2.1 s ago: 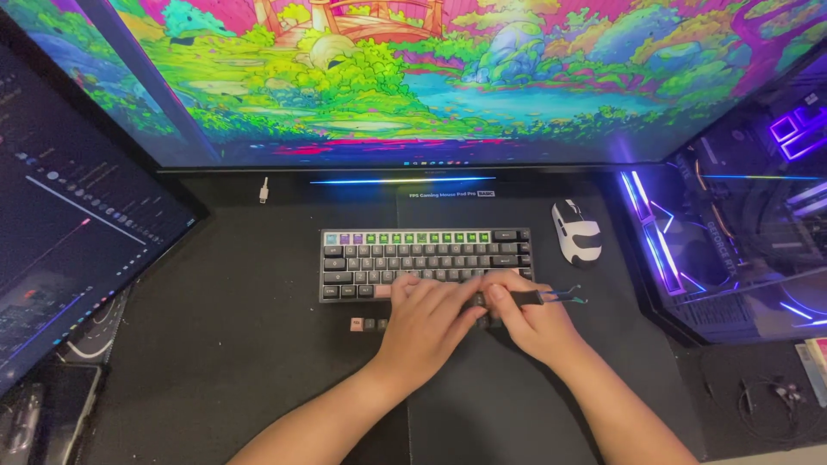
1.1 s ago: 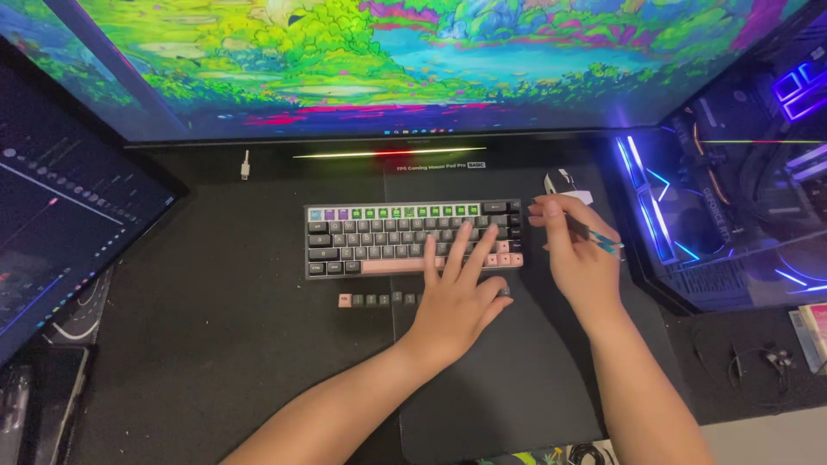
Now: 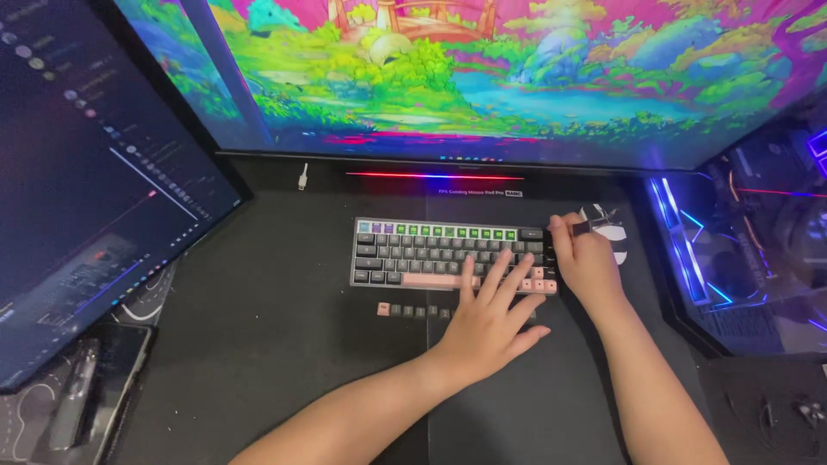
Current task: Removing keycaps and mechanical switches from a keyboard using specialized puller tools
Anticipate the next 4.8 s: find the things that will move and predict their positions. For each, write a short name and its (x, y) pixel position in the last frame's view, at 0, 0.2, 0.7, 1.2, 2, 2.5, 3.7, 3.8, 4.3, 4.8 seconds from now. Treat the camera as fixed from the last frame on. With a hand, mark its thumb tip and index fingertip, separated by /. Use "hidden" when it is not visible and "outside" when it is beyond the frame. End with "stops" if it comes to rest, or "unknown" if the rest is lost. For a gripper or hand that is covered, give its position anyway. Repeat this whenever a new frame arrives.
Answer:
wire keycap puller with dark handle: (581, 227) (588, 223) (581, 276) (579, 286) (628, 277) (633, 281) (618, 276) (619, 277) (630, 284) (614, 258)
small black keycap: (548, 236) (549, 235) (530, 290) (526, 292) (550, 315) (544, 319) (540, 315) (542, 316) hidden hidden
left hand: (552, 327)/(540, 296) (546, 320)/(539, 292) (526, 299)/(524, 275) (528, 301)/(519, 283) (550, 321)/(546, 308) (542, 324)/(539, 305) (540, 319)/(534, 301) (540, 321)/(536, 305) (539, 320)/(540, 309) (541, 322)/(542, 304)
right hand: (553, 221)/(552, 234) (565, 214)/(552, 234) (550, 264)/(537, 283) (541, 273)/(527, 263) (598, 249)/(573, 246) (599, 250)/(577, 250) (585, 248)/(567, 253) (583, 248)/(567, 253) (616, 256)/(572, 248) (588, 237)/(577, 244)

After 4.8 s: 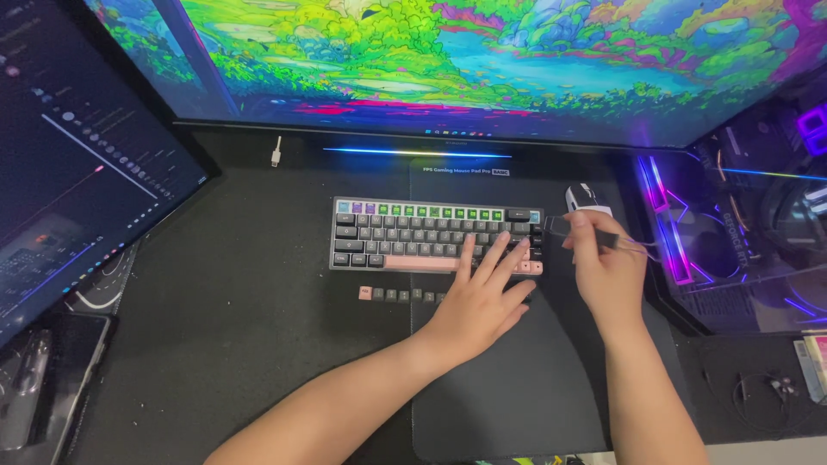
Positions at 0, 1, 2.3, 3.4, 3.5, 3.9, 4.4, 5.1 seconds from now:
wire keycap puller with dark handle: (602, 238) (379, 211) (348, 193) (423, 216) (424, 216) (463, 187) (456, 190) (449, 193)
wide black Tab keycap: (345, 218) (345, 218) hidden (371, 245) (371, 242) (339, 296) (358, 309) (359, 310)
left hand: (527, 303)/(529, 285) (303, 229)/(309, 219) (335, 233)/(335, 210) (366, 261)/(363, 242) (367, 260)/(368, 241) (336, 305)/(338, 296) (349, 318)/(348, 308) (361, 325)/(361, 293)
right hand: (576, 216)/(565, 224) (360, 215)/(364, 222) (335, 198)/(346, 209) (383, 221)/(381, 217) (384, 221)/(382, 217) (437, 178)/(433, 178) (442, 183)/(425, 182) (448, 178)/(420, 177)

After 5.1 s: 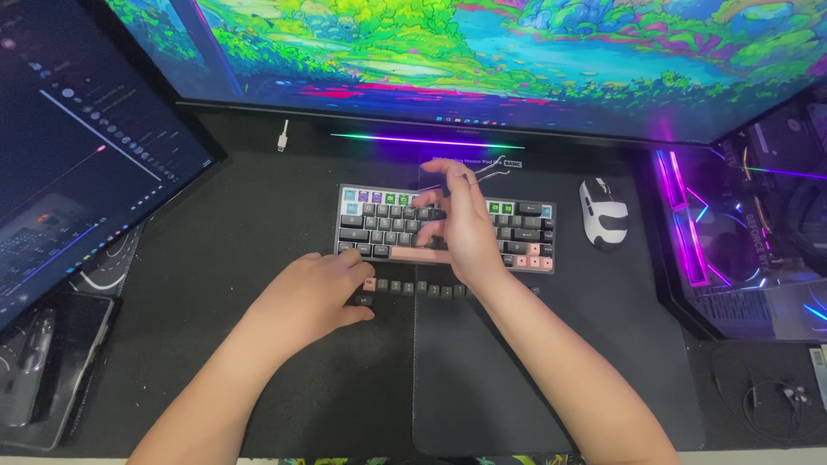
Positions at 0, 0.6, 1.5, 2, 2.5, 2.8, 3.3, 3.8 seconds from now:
wire keycap puller with dark handle: (459, 183) (433, 189) (370, 170) (398, 168) (450, 238) (456, 231) (466, 220) (464, 223)
dark gray letter keycap: (368, 209) (368, 209) (365, 207) (364, 205) (400, 251) (387, 260) (386, 308) (384, 301)
left hand: (365, 316)/(365, 282) (378, 318)/(380, 276) (335, 221)/(340, 192) (358, 224)/(352, 177) (396, 266)/(404, 241) (381, 267)/(389, 247) (373, 316)/(377, 296) (380, 314)/(383, 294)
right hand: (459, 168)/(429, 166) (418, 181)/(414, 182) (355, 184)/(371, 195) (363, 170)/(370, 209) (409, 229)/(405, 240) (420, 217)/(411, 227) (437, 207)/(425, 216) (433, 210)/(422, 219)

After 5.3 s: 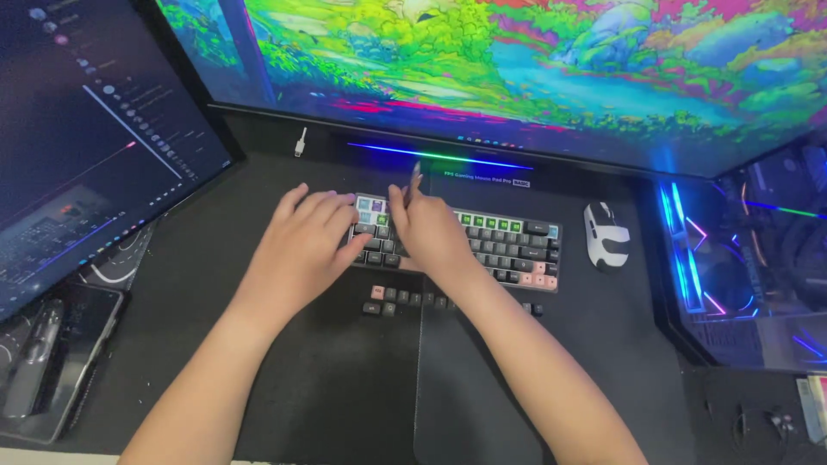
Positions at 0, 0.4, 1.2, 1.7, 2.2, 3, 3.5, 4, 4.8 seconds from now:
wire keycap puller with dark handle: (412, 186) (440, 221) (472, 240) (466, 242) (472, 238) (489, 227) (477, 215) (424, 193) (479, 274)
dark gray letter keycap: hidden (401, 237) (418, 264) (417, 264) (415, 264) (406, 309) stops
dark gray letter keycap: (412, 222) (412, 222) (412, 222) (412, 222) (412, 222) (412, 222) (412, 222) (418, 242) (429, 276)
left hand: (363, 239)/(353, 219) (395, 253)/(398, 223) (415, 268)/(424, 251) (416, 270)/(422, 254) (410, 274)/(415, 258) (403, 322)/(404, 303) (367, 241)/(363, 225) (370, 236)/(364, 211) (422, 290)/(431, 262)
right hand: (387, 195)/(403, 210) (399, 212)/(405, 258) (437, 228)/(422, 237) (433, 237)/(422, 245) (440, 228)/(424, 238) (461, 212)/(445, 221) (448, 202)/(441, 224) (401, 204)/(413, 218) (443, 258)/(435, 277)

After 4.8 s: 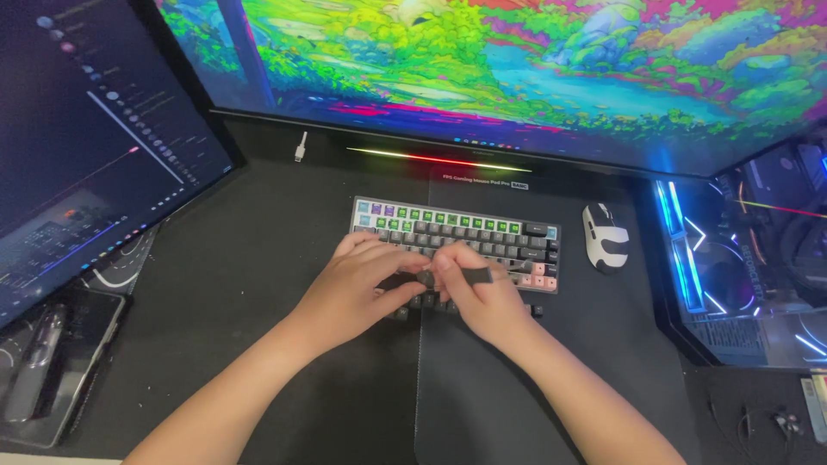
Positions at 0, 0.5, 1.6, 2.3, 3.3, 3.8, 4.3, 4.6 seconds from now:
wire keycap puller with dark handle: (476, 275) (476, 280) (521, 247) (521, 246) (442, 200) (450, 243) (490, 301) (532, 284)
dark gray letter keycap: (425, 278) (429, 281) (417, 319) stops
dark gray letter keycap: (420, 227) (420, 227) (420, 227) (420, 227) (416, 248) (413, 259) (440, 299) (439, 317)
left hand: (419, 292)/(428, 263) (421, 291)/(427, 272) (407, 329)/(421, 310) (417, 325)/(431, 303) (387, 251)/(389, 233) (420, 279)/(419, 238) (443, 310)/(441, 292) (437, 332)/(430, 320)
right hand: (440, 260)/(431, 279) (437, 265)/(427, 265) (486, 225)/(474, 232) (509, 224)/(474, 228) (417, 202)/(430, 229) (425, 234)/(428, 259) (454, 290)/(440, 287) (498, 256)/(476, 261)

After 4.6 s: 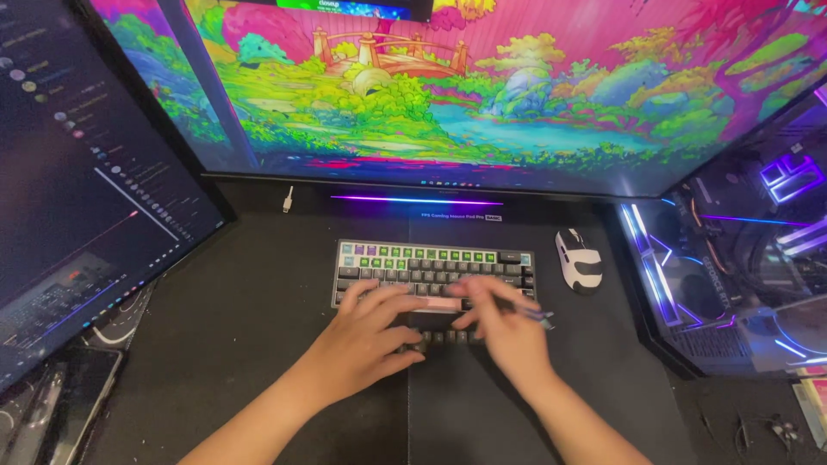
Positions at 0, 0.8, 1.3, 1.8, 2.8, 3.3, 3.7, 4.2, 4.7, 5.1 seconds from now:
wire keycap puller with dark handle: (507, 306) (517, 313) (509, 311) (452, 261) (475, 325) (485, 326) (515, 314) (512, 310) (457, 266) (444, 236)
dark gray letter keycap: (415, 265) (415, 265) (415, 265) (415, 265) (422, 328) (427, 330) (424, 350) stops
left hand: (421, 360)/(413, 348) (415, 357)/(418, 336) (416, 358)/(413, 326) (403, 316)/(395, 275) (426, 339)/(429, 308) (427, 338)/(425, 319) (426, 357)/(421, 341) (421, 357)/(425, 346) (423, 349)/(423, 323) (415, 330)/(416, 307)
right hand: (472, 282)/(454, 289) (497, 278)/(466, 277) (489, 281)/(463, 274) (430, 254)/(426, 259) (440, 310)/(423, 307) (450, 310)/(438, 314) (481, 284)/(463, 293) (494, 282)/(469, 278) (433, 262)/(432, 262) (418, 236)/(432, 274)

